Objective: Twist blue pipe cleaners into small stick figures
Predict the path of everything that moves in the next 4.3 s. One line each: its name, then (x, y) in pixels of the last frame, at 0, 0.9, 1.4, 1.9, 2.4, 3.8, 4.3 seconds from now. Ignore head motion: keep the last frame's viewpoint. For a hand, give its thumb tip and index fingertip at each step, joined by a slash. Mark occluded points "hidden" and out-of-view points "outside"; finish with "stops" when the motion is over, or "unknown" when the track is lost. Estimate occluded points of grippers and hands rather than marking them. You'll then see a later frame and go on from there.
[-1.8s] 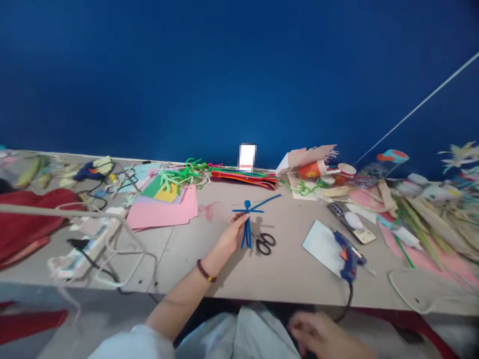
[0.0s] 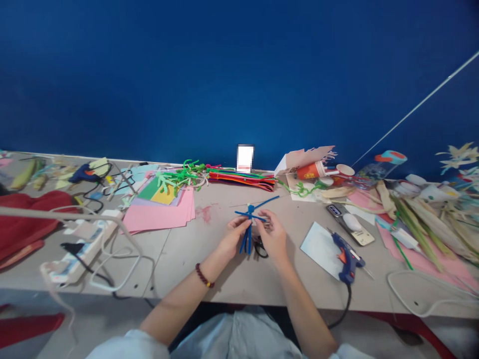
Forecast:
right hand: (258, 220)/(260, 214) (252, 223)/(254, 221) (256, 220)/(257, 220) (258, 218)/(257, 221) (258, 218)/(256, 222) (256, 221)/(255, 225) (254, 221)/(256, 218)

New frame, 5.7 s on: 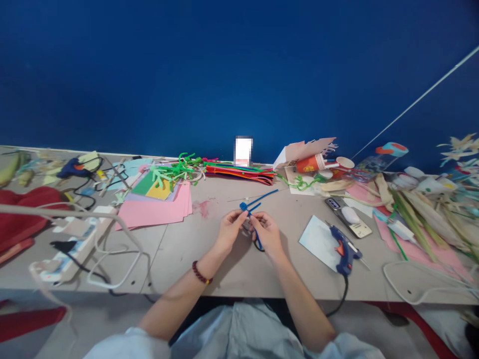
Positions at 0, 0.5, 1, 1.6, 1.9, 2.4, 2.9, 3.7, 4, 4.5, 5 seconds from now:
left hand: (248, 213)/(248, 215) (247, 214)/(244, 220) (248, 214)/(244, 220) (254, 219)/(252, 216) (251, 216)/(250, 212) (248, 212)/(247, 213) (248, 213)/(245, 217) (255, 220)/(253, 216) (252, 216)/(251, 214) stops

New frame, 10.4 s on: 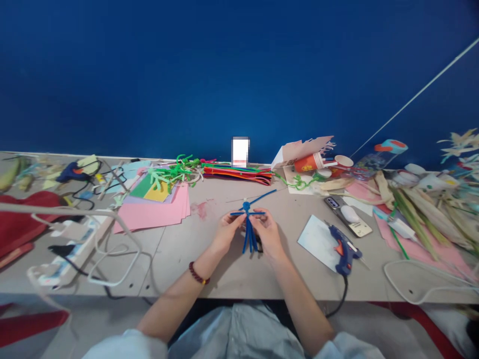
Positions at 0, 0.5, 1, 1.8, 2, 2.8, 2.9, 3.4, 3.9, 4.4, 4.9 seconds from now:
left hand: (246, 216)/(245, 216) (248, 217)/(246, 216) (249, 217)/(247, 219) (248, 218)/(248, 215) (250, 219)/(249, 215) (248, 218)/(246, 219) (248, 219)/(247, 220) (249, 217)/(247, 221) (252, 220)/(253, 223) (246, 218)/(250, 215) (248, 219)/(251, 217)
right hand: (251, 217)/(255, 212) (252, 218)/(252, 216) (251, 218)/(252, 218) (254, 216)/(253, 216) (254, 216)/(256, 216) (253, 220)/(248, 218) (252, 221)/(248, 219) (260, 220)/(259, 215) (252, 218)/(251, 214) (255, 216)/(258, 211) (253, 217)/(255, 215)

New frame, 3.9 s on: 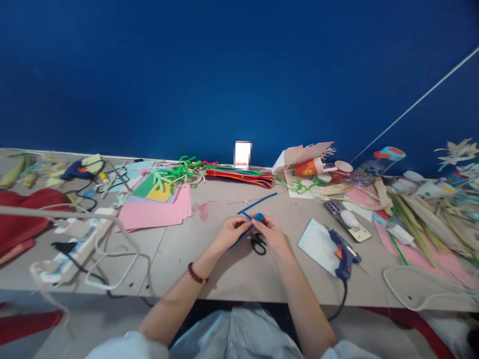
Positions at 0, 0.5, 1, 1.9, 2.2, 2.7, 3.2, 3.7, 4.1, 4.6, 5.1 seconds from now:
left hand: (254, 222)/(254, 225) (247, 220)/(251, 218) (249, 221)/(252, 219) (250, 223)/(254, 222) (248, 225)/(254, 223) (251, 222)/(251, 219) (249, 220)/(247, 215) (248, 219)/(244, 214) (248, 217)/(246, 217) (250, 220)/(253, 221) (250, 220)/(249, 223)
right hand: (253, 220)/(253, 217) (256, 218)/(259, 213) (254, 219)/(256, 218) (254, 219)/(256, 219) (254, 220)/(257, 220) (258, 217)/(258, 221) (259, 217)/(256, 212) (264, 217)/(265, 211) (259, 214)/(258, 215) (262, 214)/(262, 215) (259, 216)/(256, 212)

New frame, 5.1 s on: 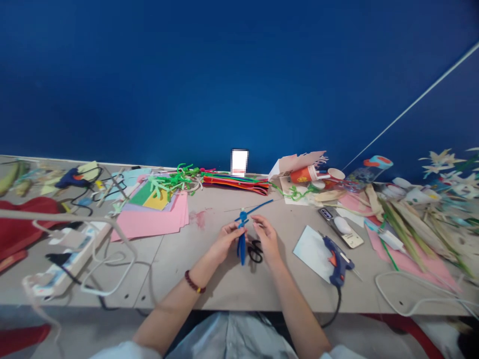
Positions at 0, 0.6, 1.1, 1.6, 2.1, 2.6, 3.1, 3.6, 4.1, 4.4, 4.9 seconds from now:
blue pipe cleaner stick figure: (242, 231) (247, 225) (239, 224) (239, 223) (238, 224) (227, 204) (223, 201) (238, 188) (245, 196) (246, 198) (244, 195)
single blue pipe cleaner: (255, 208) (255, 208) (255, 208) (255, 208) (255, 208) (254, 210) (258, 201) (261, 189) (267, 191) (269, 189) (264, 192)
left hand: (246, 229)/(245, 231) (245, 231)/(249, 226) (238, 227)/(240, 226) (238, 227)/(240, 227) (241, 221)/(240, 222) (229, 197)/(227, 198) (225, 197)/(224, 196) (236, 191)/(240, 180) (241, 201)/(248, 199) (241, 204)/(248, 203) (242, 199)/(243, 196)
right hand: (255, 224)/(253, 220) (257, 222)/(254, 218) (261, 221)/(254, 220) (252, 224)/(249, 224) (250, 224)/(250, 223) (244, 220)/(241, 217) (245, 202)/(242, 204) (260, 186)/(256, 186) (255, 190)/(250, 194) (257, 190)/(251, 195) (255, 192)/(249, 191)

